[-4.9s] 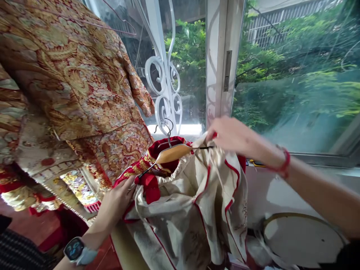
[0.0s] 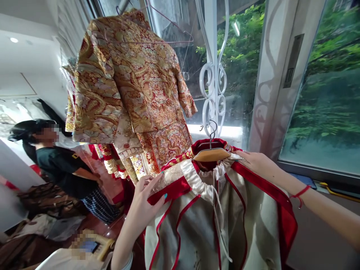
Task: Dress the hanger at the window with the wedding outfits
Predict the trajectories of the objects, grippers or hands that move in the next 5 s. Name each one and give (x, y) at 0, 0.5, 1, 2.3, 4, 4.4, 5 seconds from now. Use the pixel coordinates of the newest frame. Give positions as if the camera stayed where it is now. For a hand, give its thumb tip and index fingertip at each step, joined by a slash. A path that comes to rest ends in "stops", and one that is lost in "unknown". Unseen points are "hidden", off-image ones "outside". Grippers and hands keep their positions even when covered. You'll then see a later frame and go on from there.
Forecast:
cream skirt with red trim: (217, 216) (216, 219) (213, 210) (216, 210) (221, 220) (220, 222) (222, 225)
left hand: (161, 194)/(161, 176) (156, 205)/(150, 182) (163, 190)/(154, 170) (193, 165)/(190, 174) unknown
right hand: (238, 160)/(232, 156) (238, 160)/(234, 156) (233, 161)/(229, 158) (241, 165)/(230, 154) (220, 227)/(218, 226) (224, 236)/(221, 230) (226, 233)/(223, 238)

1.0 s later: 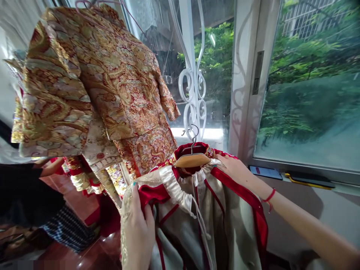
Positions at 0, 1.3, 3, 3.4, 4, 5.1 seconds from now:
cream skirt with red trim: (200, 218) (202, 217) (209, 225) (208, 227) (210, 230) (208, 227)
left hand: (145, 205)/(134, 184) (177, 173)/(175, 183) unknown
right hand: (216, 164)/(212, 160) (223, 167)/(213, 158) (208, 233)/(207, 231) (213, 242)/(210, 235) (214, 238)/(212, 244) (207, 199)/(203, 203)

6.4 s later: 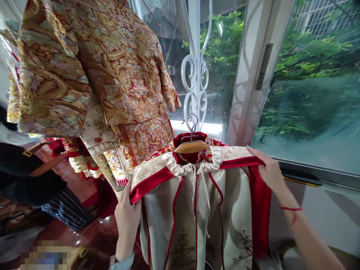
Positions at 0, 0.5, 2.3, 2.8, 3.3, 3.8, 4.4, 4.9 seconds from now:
cream skirt with red trim: (200, 208) (194, 217) (195, 211) (200, 211) (198, 214) (195, 217) stops
left hand: (136, 193)/(129, 177) (132, 201)/(129, 178) unknown
right hand: (256, 166)/(244, 151) (224, 157)/(219, 150) (220, 165)/(216, 153) (180, 179)/(184, 191) (170, 173)/(172, 180) (185, 166)/(184, 168) (189, 161)/(185, 159) (198, 149)/(194, 146)

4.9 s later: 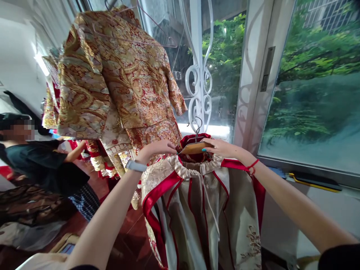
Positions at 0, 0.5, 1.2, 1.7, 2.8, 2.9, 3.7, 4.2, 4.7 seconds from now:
left hand: (178, 154)/(171, 157) (177, 155)/(175, 150) (175, 162)/(176, 157) unknown

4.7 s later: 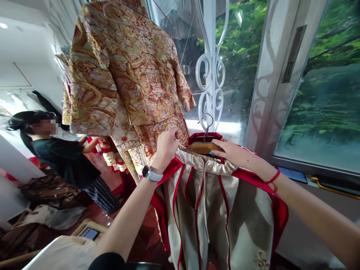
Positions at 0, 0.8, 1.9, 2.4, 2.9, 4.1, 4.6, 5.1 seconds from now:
cream skirt with red trim: (218, 214) (215, 220) (216, 215) (214, 210) (214, 212) (213, 222) (214, 220) (213, 218)
left hand: (173, 143)/(177, 141) (156, 167)/(156, 167) (158, 178)/(156, 173) (218, 192)/(218, 192) (217, 206)/(217, 204) unknown
right hand: (211, 151)/(208, 145) (212, 150)/(212, 146) (265, 176)/(259, 155) (270, 169)/(256, 155) (221, 189)/(216, 189) (195, 177)/(197, 180) (196, 173)/(200, 176) (196, 173)/(204, 176)

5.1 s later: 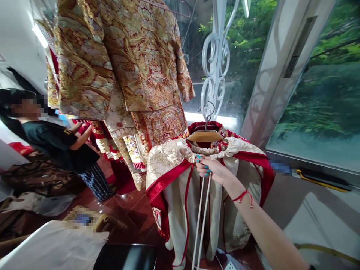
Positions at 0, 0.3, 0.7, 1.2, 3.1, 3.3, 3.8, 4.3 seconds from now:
left hand: (207, 239)/(210, 234) (211, 204)/(206, 188) (198, 196)/(200, 199) (212, 188)/(216, 201) (129, 208)/(118, 226) (148, 205)/(142, 214) (208, 168)/(210, 165) (206, 165)/(200, 174)
right hand: (194, 160)/(202, 163) (194, 161)/(203, 165) (226, 179)/(223, 172) (208, 173)/(197, 168) (241, 164)/(236, 163) (235, 169)/(232, 166) (216, 165)/(216, 170) (223, 174)/(223, 182)

